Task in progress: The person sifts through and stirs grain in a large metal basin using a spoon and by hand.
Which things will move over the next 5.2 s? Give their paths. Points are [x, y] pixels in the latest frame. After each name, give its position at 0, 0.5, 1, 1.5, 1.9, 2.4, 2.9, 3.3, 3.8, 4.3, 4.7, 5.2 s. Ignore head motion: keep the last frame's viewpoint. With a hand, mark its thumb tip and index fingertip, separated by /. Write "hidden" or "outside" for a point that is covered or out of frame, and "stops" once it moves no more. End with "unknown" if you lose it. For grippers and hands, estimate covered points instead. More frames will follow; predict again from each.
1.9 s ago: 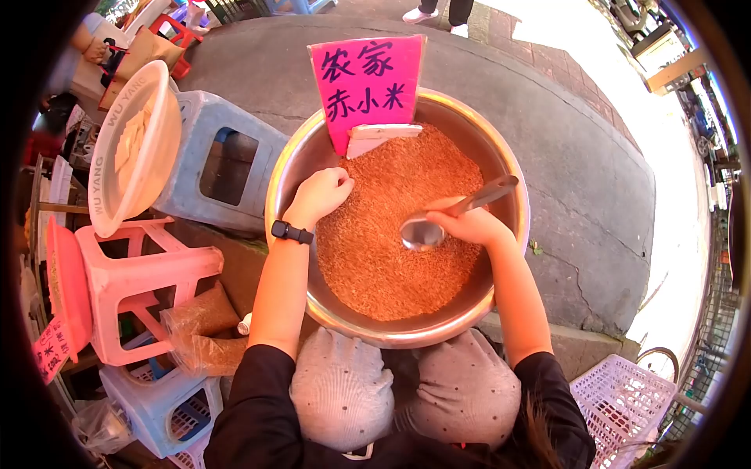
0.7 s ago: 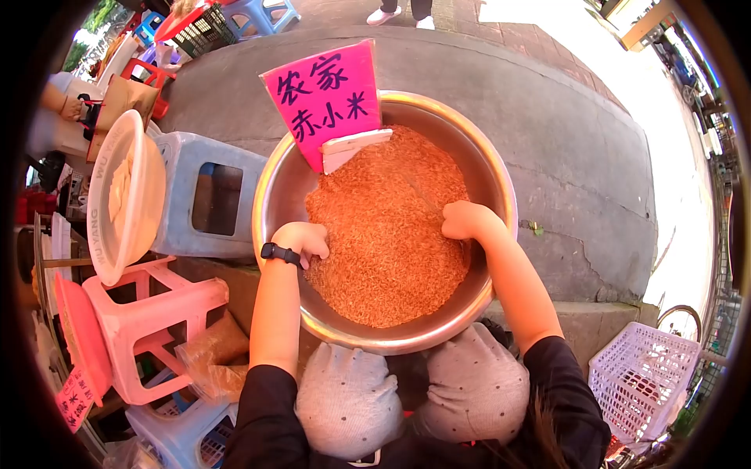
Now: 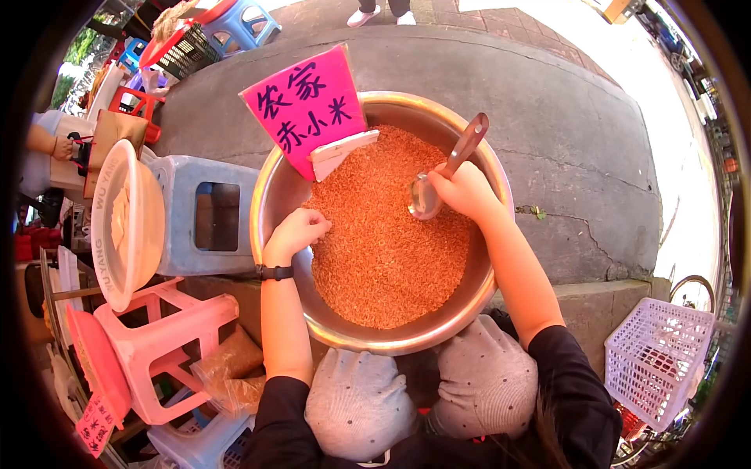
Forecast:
metal serving spoon: [448, 170] [417, 229] [446, 173] [409, 230] [448, 172] [421, 197] [441, 182] [409, 223] [445, 176] [443, 179] [444, 181] [437, 177]
left hand: [330, 225]/[328, 234] [356, 271]/[347, 279] [331, 233]/[320, 241] [383, 283]/[376, 291] [326, 210]/[321, 212] [349, 241]/[336, 242] [331, 238]/[322, 244] [373, 261]/[357, 257] [319, 206]/[311, 202] [336, 187]/[343, 196] [317, 192]/[310, 189] [346, 199]/[349, 199]
right hand: [434, 177]/[435, 183] [426, 246]/[435, 243] [433, 179]/[435, 184] [413, 254]/[422, 251] [434, 170]/[438, 178] [415, 216]/[424, 216] [434, 195]/[440, 198] [418, 243]/[423, 241] [437, 165]/[447, 175] [410, 173]/[411, 179] [437, 163]/[447, 168] [405, 188]/[412, 197]

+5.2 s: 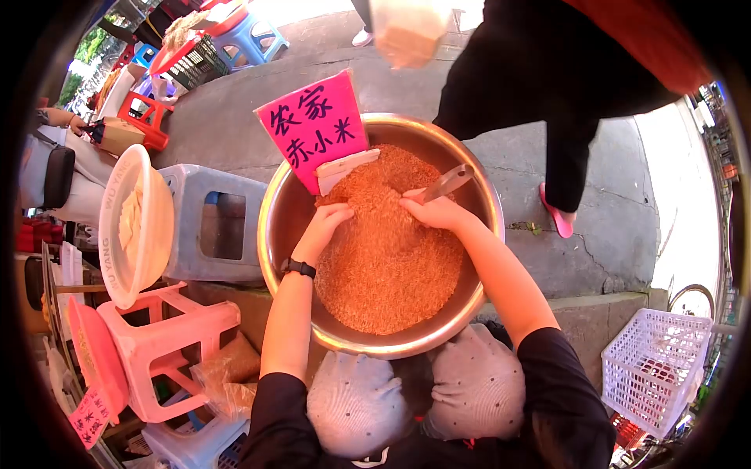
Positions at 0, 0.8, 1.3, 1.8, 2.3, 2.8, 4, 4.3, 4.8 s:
metal serving spoon: [432, 192] [416, 206] [410, 209] [432, 235] [429, 186] [420, 207] [426, 201] [433, 195] [435, 243]
left hand: [348, 212]/[351, 212] [347, 211]/[340, 187] [360, 224]/[368, 210] [361, 258]/[367, 266] [332, 208]/[326, 216] [361, 235]/[364, 235] [338, 227]/[340, 246] [324, 232]/[319, 246] [328, 272]/[318, 275]
right hand: [402, 202]/[409, 211] [410, 189]/[418, 185] [397, 208]/[393, 199] [409, 255]/[397, 256] [429, 188]/[434, 186] [397, 221]/[395, 216] [419, 212]/[421, 214] [427, 199]/[432, 196] [452, 244]/[450, 227]

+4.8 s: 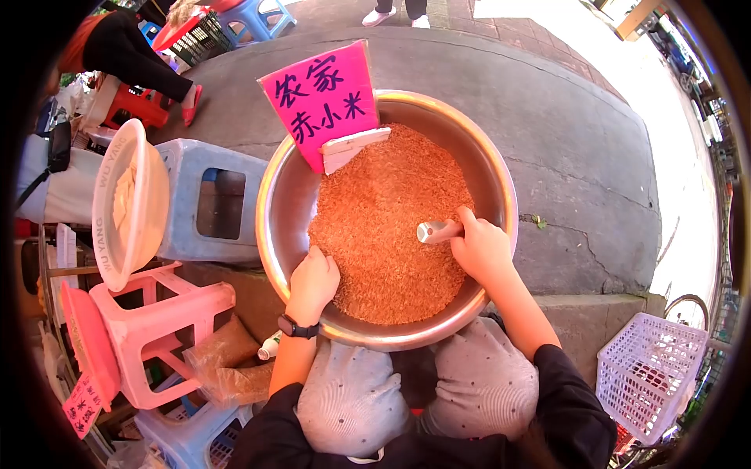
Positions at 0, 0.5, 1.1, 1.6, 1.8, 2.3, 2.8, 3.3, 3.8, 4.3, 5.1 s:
metal serving spoon: [446, 231] [444, 242] [463, 206] [431, 242] [459, 229] [439, 217] [466, 174] [475, 181] [464, 188] [453, 186] [459, 182]
left hand: [330, 257]/[319, 259] [336, 251]/[336, 261] [322, 224]/[316, 227] [362, 259]/[366, 264] [358, 229]/[375, 223] [347, 230]/[335, 229] [327, 215]/[326, 223] [321, 204]/[330, 204] [336, 204]/[348, 203] [326, 206]/[322, 206] [324, 208]/[318, 209]
right hand: [464, 233]/[463, 215] [455, 253]/[462, 250] [468, 215]/[477, 219] [436, 255]/[441, 258] [436, 237]/[428, 245] [450, 224]/[455, 226] [463, 179]/[468, 186] [456, 176]/[447, 187] [434, 177]/[431, 174] [453, 173]/[455, 161] [460, 172]/[464, 165]

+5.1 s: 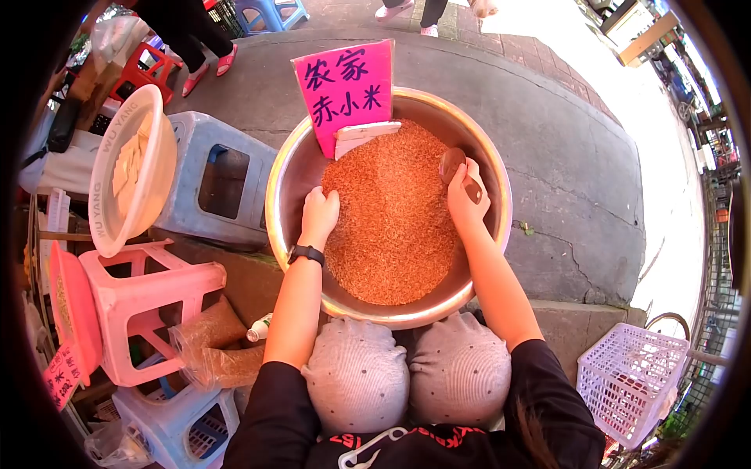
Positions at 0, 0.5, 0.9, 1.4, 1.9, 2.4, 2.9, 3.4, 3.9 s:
metal serving spoon: [461, 176] [457, 173] [447, 171] [439, 211] [449, 184] [461, 175] [411, 230] [466, 197] [455, 188]
left hand: [332, 190]/[324, 191] [344, 183]/[356, 199] [332, 205]/[326, 210] [342, 238]/[342, 236] [359, 205]/[363, 211] [335, 218]/[327, 223] [354, 251]/[350, 260] [332, 185]/[331, 175] [346, 207]/[346, 219]
right hand: [463, 167]/[466, 161] [435, 171]/[430, 181] [452, 168]/[454, 167] [440, 214]/[445, 217] [431, 191]/[436, 207] [449, 190]/[455, 204] [421, 251]/[423, 264] [457, 175]/[455, 175] [440, 187]/[440, 196]

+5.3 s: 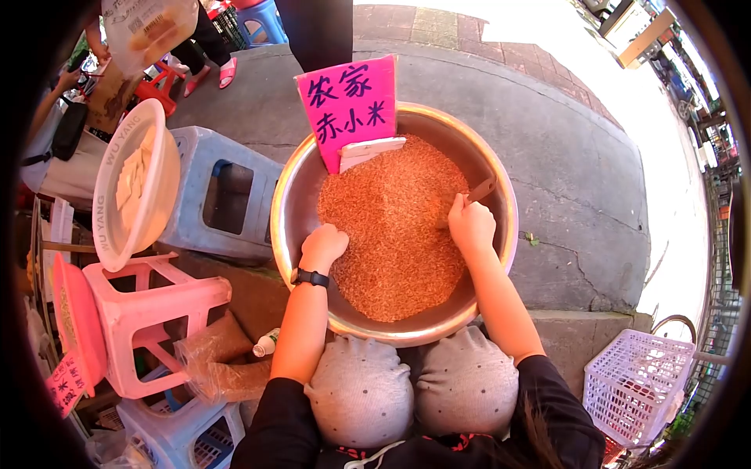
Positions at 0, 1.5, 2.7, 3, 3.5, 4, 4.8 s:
metal serving spoon: [468, 199] [446, 207] [479, 197] [464, 199] [428, 239] [477, 204] [454, 214]
left hand: [340, 234]/[333, 237] [368, 242]/[364, 252] [335, 203]/[340, 196] [338, 230]/[333, 232] [364, 273]/[358, 277] [339, 206]/[342, 200] [336, 199]/[350, 207]
right hand: [458, 197]/[462, 209] [430, 213]/[434, 232] [471, 186]/[458, 197] [461, 194]/[465, 202] [426, 254]/[436, 255] [468, 187]/[464, 189] [433, 201]/[428, 197]

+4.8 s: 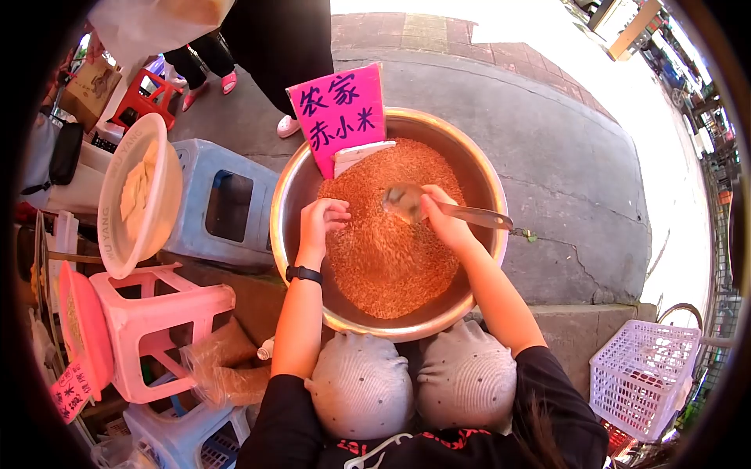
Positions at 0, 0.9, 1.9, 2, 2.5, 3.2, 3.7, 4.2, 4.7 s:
metal serving spoon: [444, 210] [450, 202] [447, 210] [444, 201] [439, 194] [439, 197] [439, 199] [451, 196] [438, 220]
left hand: [330, 201]/[344, 209] [342, 203]/[352, 216] [341, 207]/[341, 207] [335, 207]/[333, 206] [340, 208]/[335, 202] [336, 213]/[333, 207] [335, 214]/[336, 215] [329, 212]/[320, 205] [352, 214]/[356, 210]
right hand: [422, 199]/[418, 196] [419, 204]/[414, 206] [433, 198]/[436, 195] [444, 193]/[450, 192] [441, 198]/[445, 196] [439, 200]/[444, 194] [438, 200]/[443, 205] [449, 189]/[453, 193] [420, 204]/[420, 196]

